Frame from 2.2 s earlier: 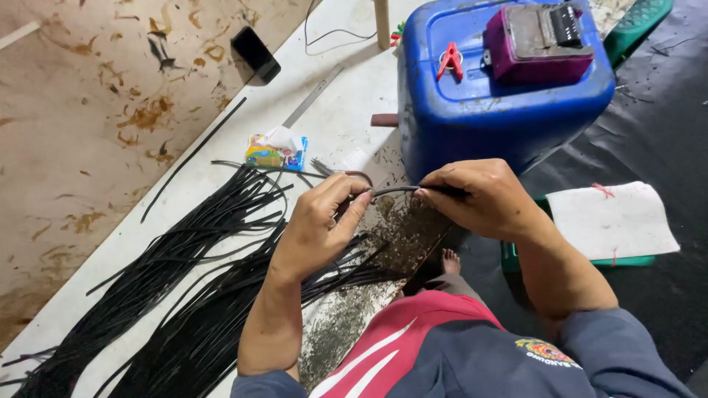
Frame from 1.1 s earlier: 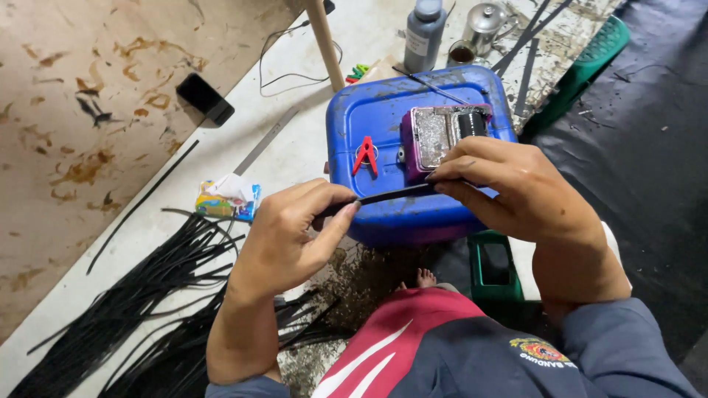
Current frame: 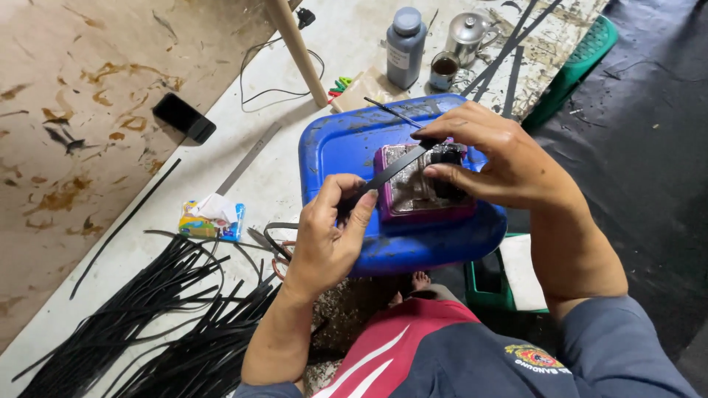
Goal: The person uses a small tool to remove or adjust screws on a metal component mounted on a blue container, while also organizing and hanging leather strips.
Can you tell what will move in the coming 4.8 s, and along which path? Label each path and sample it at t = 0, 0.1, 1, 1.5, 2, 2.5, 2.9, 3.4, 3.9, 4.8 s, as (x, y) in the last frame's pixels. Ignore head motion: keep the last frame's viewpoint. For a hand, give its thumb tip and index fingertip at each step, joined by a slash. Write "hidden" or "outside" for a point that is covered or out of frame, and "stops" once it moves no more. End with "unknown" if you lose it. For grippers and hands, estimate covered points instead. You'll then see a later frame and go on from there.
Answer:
black leather strip: (352, 200) (351, 206) (336, 252) (335, 252) (336, 256) (336, 258) (385, 248) (385, 241) (386, 241) (367, 221)
left hand: (371, 198)/(365, 189) (377, 205)/(368, 194) (410, 216)/(387, 209) (405, 215)/(386, 208) (408, 217)/(383, 210) (410, 217)/(383, 211) (409, 217)/(385, 212) (401, 218)/(383, 210) (404, 215)/(386, 211) (360, 231)/(359, 230)
right hand: (428, 173)/(417, 136) (427, 170)/(415, 137) (389, 152)/(383, 151) (391, 149)/(377, 149) (407, 145)/(378, 148) (406, 147)/(381, 146) (411, 148)/(379, 146) (409, 148)/(380, 149) (410, 149)/(384, 148) (409, 135)/(385, 140)

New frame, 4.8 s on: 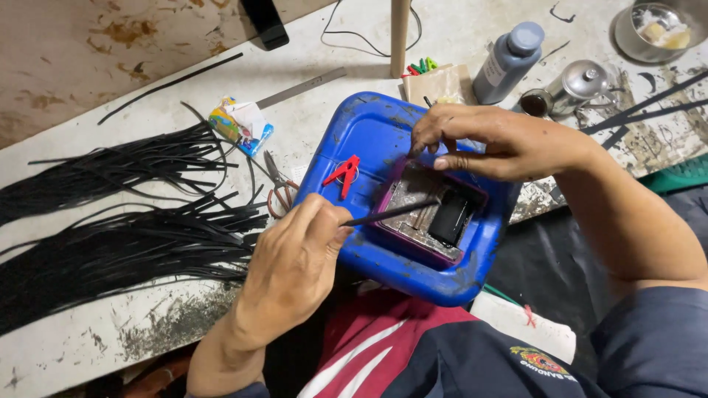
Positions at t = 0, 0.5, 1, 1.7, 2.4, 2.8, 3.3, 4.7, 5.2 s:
black leather strip: (354, 222) (378, 205) (388, 187) (405, 194) (414, 200) (429, 206) (438, 211) (445, 213) (444, 213)
left hand: (342, 228)/(342, 226) (361, 205)/(375, 194) (372, 184)/(375, 179) (390, 189)/(398, 186) (401, 198)/(406, 194) (415, 206)/(418, 203) (424, 209)/(428, 208) (421, 208)/(433, 206) (425, 208)/(425, 207)
right hand: (440, 167)/(416, 158) (449, 216)/(432, 203) (451, 213)/(448, 209) (470, 227)/(465, 221) (470, 234)/(466, 224) (463, 230)/(462, 222) (467, 231)/(458, 221) (476, 238)/(471, 226) (474, 237)/(468, 227)

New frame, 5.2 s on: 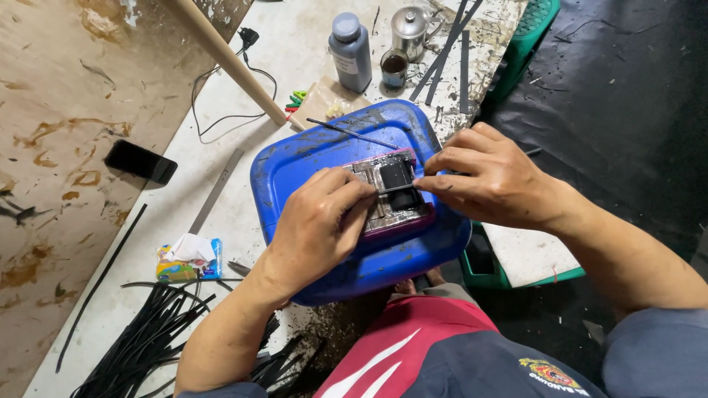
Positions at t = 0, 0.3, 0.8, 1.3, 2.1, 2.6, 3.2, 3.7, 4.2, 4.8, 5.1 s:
right hand: (427, 188)/(416, 184) (428, 188)/(414, 185) (426, 189)/(411, 185) (426, 186)/(416, 183) (439, 183)/(429, 178) (443, 181)/(432, 180) (441, 181)/(430, 179) (441, 181)/(430, 178) (440, 182)/(430, 179) (433, 179)/(421, 184) (416, 183)/(408, 188)

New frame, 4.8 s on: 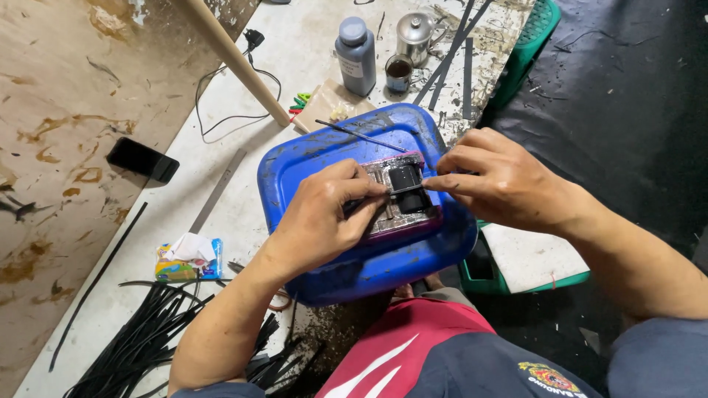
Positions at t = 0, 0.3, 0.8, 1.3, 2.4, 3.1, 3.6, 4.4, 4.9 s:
black leather strip: (406, 189) (400, 191) (408, 188) (410, 187) (417, 186) (406, 190) (417, 188) (453, 181) (477, 176)
left hand: (380, 200)/(388, 196) (379, 200)/(389, 196) (379, 198)/(384, 193) (377, 199)/(385, 196) (378, 199)/(385, 195) (379, 200)/(385, 196) (373, 201)/(380, 201) (395, 194)/(413, 170) (414, 191)/(429, 167)
right hand: (439, 183)/(428, 188) (423, 187)/(415, 191) (435, 180)/(430, 187) (442, 178)/(436, 186) (446, 177)/(443, 183) (426, 183)/(421, 190) (446, 180)/(431, 183) (488, 173)/(465, 174) (508, 171)/(489, 172)

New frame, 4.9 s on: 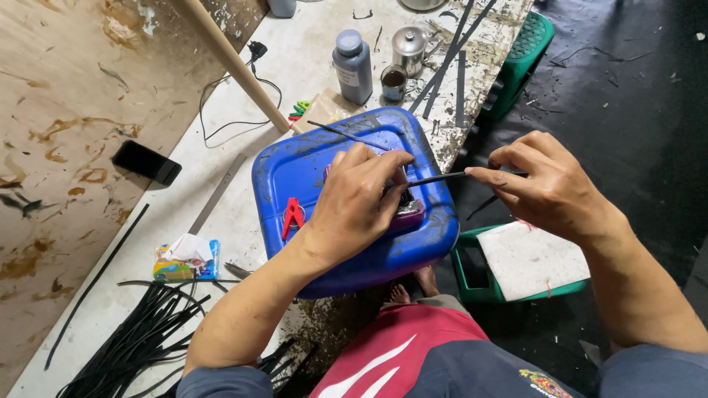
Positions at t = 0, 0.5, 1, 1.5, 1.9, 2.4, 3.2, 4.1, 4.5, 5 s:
black leather strip: (458, 175) (473, 173) (493, 181) (480, 255) (464, 337) outside outside outside outside outside
left hand: (398, 188)/(411, 165) (408, 186)/(420, 161) (400, 186)/(398, 163) (467, 262)/(462, 273) (445, 340)/(447, 355) outside outside outside outside outside
right hand: (489, 171)/(470, 172) (505, 169)/(486, 170) (521, 179)/(505, 177) (499, 248)/(488, 253) (486, 330)/(475, 338) outside outside outside outside outside

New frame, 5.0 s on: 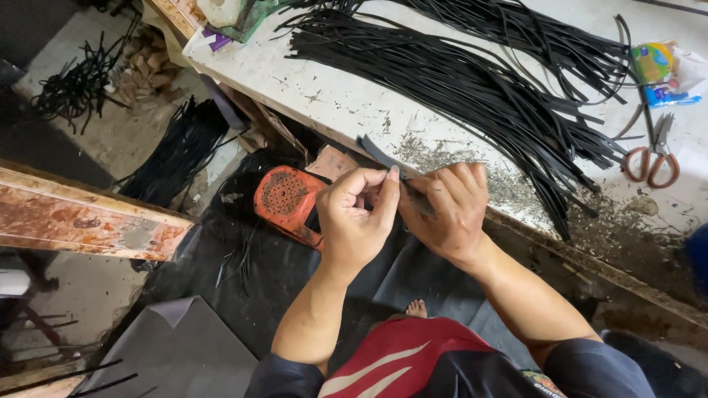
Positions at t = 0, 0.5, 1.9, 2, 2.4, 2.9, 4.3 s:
black leather strip: (403, 180) (403, 173) (384, 154) (386, 152) (390, 153) (391, 160) (357, 172)
left hand: (391, 173)/(395, 184) (379, 177)/(381, 185) (379, 149)/(375, 154) (379, 149)/(375, 153) (375, 158)/(373, 162) (374, 166)/(373, 169) (345, 169)/(345, 173)
right hand: (404, 186)/(413, 189) (400, 166)/(410, 171) (385, 161)/(396, 172) (388, 163)/(396, 172) (391, 157)/(395, 162) (393, 161)/(400, 163) (367, 174)/(373, 189)

